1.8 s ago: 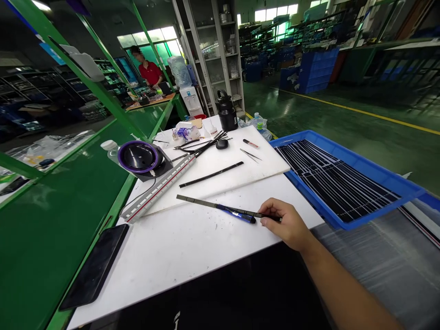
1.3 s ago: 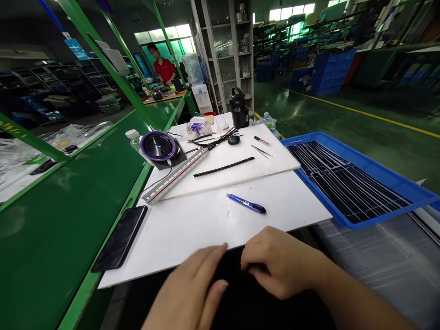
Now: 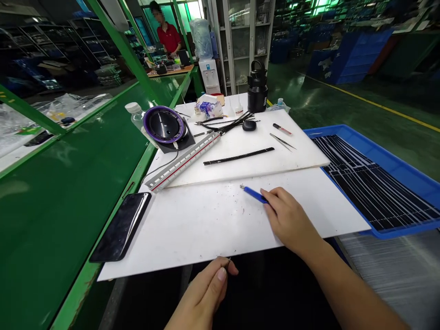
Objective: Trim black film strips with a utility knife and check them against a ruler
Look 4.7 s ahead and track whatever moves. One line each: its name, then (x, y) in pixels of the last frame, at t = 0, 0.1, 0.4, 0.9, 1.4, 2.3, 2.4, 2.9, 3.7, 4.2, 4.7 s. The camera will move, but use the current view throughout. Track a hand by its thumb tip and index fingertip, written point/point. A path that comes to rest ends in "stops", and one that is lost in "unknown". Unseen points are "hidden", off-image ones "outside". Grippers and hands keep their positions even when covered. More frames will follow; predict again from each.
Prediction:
black film strip: (228, 264) (227, 268) (215, 285) (218, 288) (223, 278) (225, 277) (223, 278) (223, 279) (224, 275) stops
blue utility knife: (260, 197) (269, 202) (268, 272) (254, 264) (250, 263) (248, 261) (246, 261) (247, 264) (248, 268) stops
left hand: (222, 271)/(230, 276) (222, 270)/(229, 277) (220, 262)/(225, 287) (228, 256)/(230, 278) (228, 254)/(231, 277) (231, 254)/(230, 278) (231, 256)/(229, 279) (229, 255)/(228, 279) (230, 254)/(227, 278) stops
right hand: (269, 205)/(259, 193) (272, 212)/(261, 201) (267, 282)/(256, 289) (267, 277)/(244, 252) (269, 281)/(244, 253) (276, 291)/(245, 255) (275, 290)/(245, 255) (272, 289)/(246, 255) (272, 296)/(247, 258) (276, 300)/(246, 258) (269, 292)/(246, 257)

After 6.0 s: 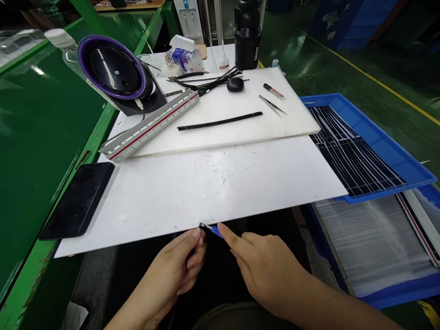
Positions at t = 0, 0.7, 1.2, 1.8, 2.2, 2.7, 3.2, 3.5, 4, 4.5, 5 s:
left hand: (202, 226)/(204, 247) (204, 227)/(202, 250) (201, 227)/(198, 250) (203, 226)/(196, 251) (202, 227)/(197, 251) (203, 226)/(194, 253) (202, 227)/(196, 251) (204, 226)/(197, 253) (202, 227)/(196, 251) stops
right hand: (240, 250)/(217, 226) (246, 258)/(218, 228) (241, 254)/(219, 227) (244, 254)/(220, 226) (242, 253)/(219, 226) (244, 257)/(219, 228) (241, 254)/(221, 227) (242, 259)/(219, 228) (243, 254)/(219, 227) stops

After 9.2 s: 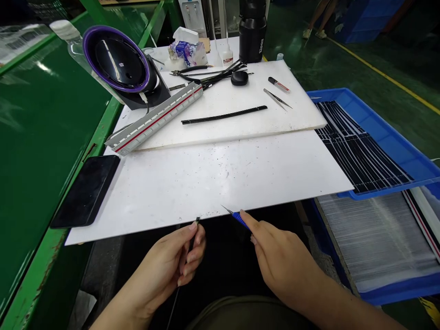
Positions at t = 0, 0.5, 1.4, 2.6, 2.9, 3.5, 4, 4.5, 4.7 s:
black film strip: (186, 256) (193, 248) (193, 245) (180, 249) (177, 250) (202, 221) (203, 221) (202, 221) (196, 226)
blue utility knife: (243, 222) (221, 228) (218, 227) hidden hidden (228, 221) (225, 221) (230, 222) (238, 216)
right hand: (259, 241)/(238, 214) (241, 253)/(219, 220) (244, 261)/(219, 221) unknown

